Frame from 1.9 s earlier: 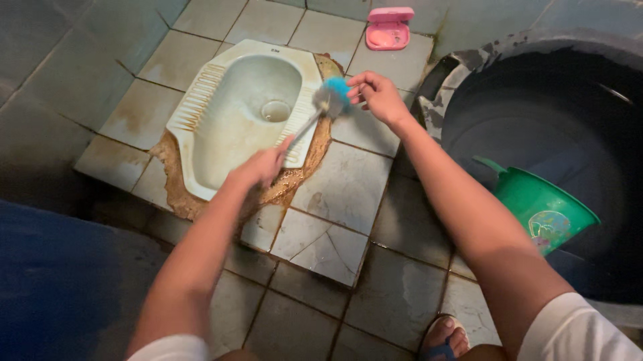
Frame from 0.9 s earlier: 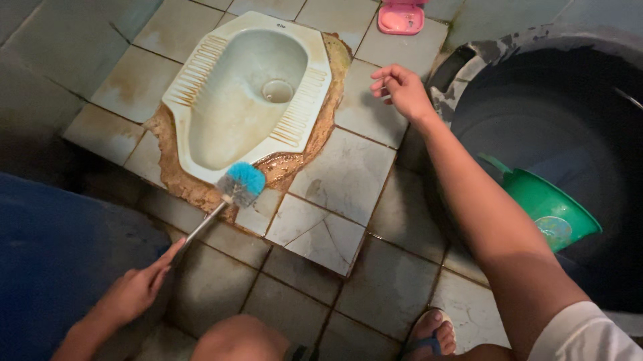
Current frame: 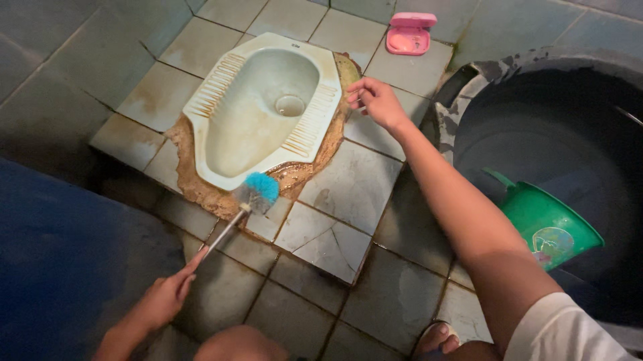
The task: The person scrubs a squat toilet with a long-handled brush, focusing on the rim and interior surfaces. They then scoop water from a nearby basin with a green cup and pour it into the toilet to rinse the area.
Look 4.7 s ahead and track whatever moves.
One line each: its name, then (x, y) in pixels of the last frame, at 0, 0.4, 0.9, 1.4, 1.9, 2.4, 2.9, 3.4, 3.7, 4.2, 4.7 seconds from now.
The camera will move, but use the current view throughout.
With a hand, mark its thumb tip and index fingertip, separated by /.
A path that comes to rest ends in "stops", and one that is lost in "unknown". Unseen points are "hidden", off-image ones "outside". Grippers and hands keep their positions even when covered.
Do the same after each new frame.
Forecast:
toilet brush with blue and grey bristles: (239, 215) (310, 171) (255, 213) (308, 171) (329, 141) (335, 125) (332, 126) (323, 129) (314, 133) (302, 115) (311, 114)
green plastic cup with handle: (546, 224) (546, 224) (546, 224) (546, 224) (546, 224) (538, 242) (520, 159) (492, 162) (404, 127) (339, 21) outside
left hand: (194, 279)/(201, 244) (266, 217)/(278, 191) (211, 275)/(218, 244) (263, 215)/(275, 192) (284, 172)/(301, 151) (304, 157)/(313, 138) (307, 155)/(312, 139) (303, 151)/(309, 150) (295, 154)/(301, 155) (285, 132)/(290, 127) (301, 125)/(304, 129)
right hand: (363, 94)/(350, 91) (361, 96)/(347, 94) (359, 99)/(346, 98) (360, 87)/(351, 88) (503, 169)/(474, 172) (530, 203)/(511, 191) (550, 198)/(561, 179) (509, 182)/(519, 194) (479, 138)/(495, 151) (390, 70)/(403, 69) (379, 61)/(382, 49)

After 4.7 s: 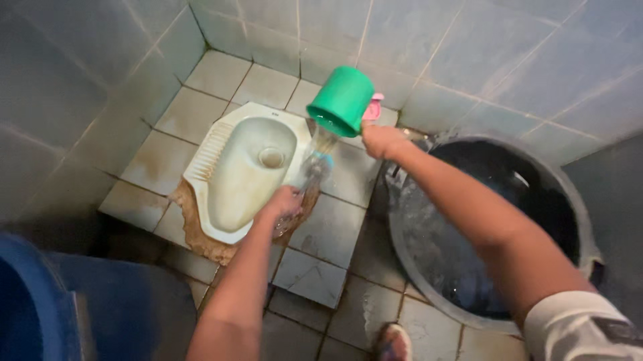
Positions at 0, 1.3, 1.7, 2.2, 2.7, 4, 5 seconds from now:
toilet brush with blue and grey bristles: (307, 183) (289, 131) (292, 77) (286, 20) (277, 19) (297, 94) (119, 95)
green plastic cup with handle: (342, 102) (443, 85) outside outside outside (491, 33) outside
left hand: (299, 195)/(301, 197) (285, 159)/(285, 146) (292, 106)/(290, 96) (287, 61)/(282, 42) (278, 48)/(275, 39) (298, 117)/(296, 110) (138, 126)/(132, 113)
right hand: (368, 144)/(369, 131) (412, 177)/(414, 184) (393, 119)/(394, 122) outside (346, 37)/(347, 35) (426, 162)/(429, 160) (196, 24)/(197, 28)

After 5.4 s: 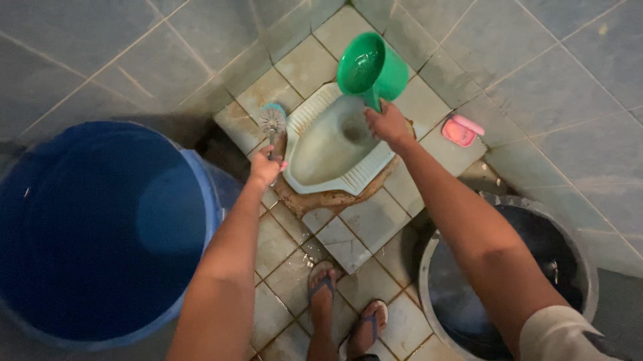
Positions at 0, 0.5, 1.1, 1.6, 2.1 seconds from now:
toilet brush with blue and grey bristles: (272, 135) (278, 173) (331, 216) (362, 226) (364, 230)
green plastic cup with handle: (371, 68) (343, 123) (403, 166) (536, 237) (493, 307)
left hand: (280, 163)/(274, 147) (283, 198)/(278, 183) (329, 243)/(329, 224) (359, 254)/(362, 237) (358, 255)/(358, 240)
right hand: (366, 110)/(366, 109) (356, 155)/(358, 154) (418, 210)/(417, 197) (488, 259)/(506, 250) (469, 311)/(473, 315)

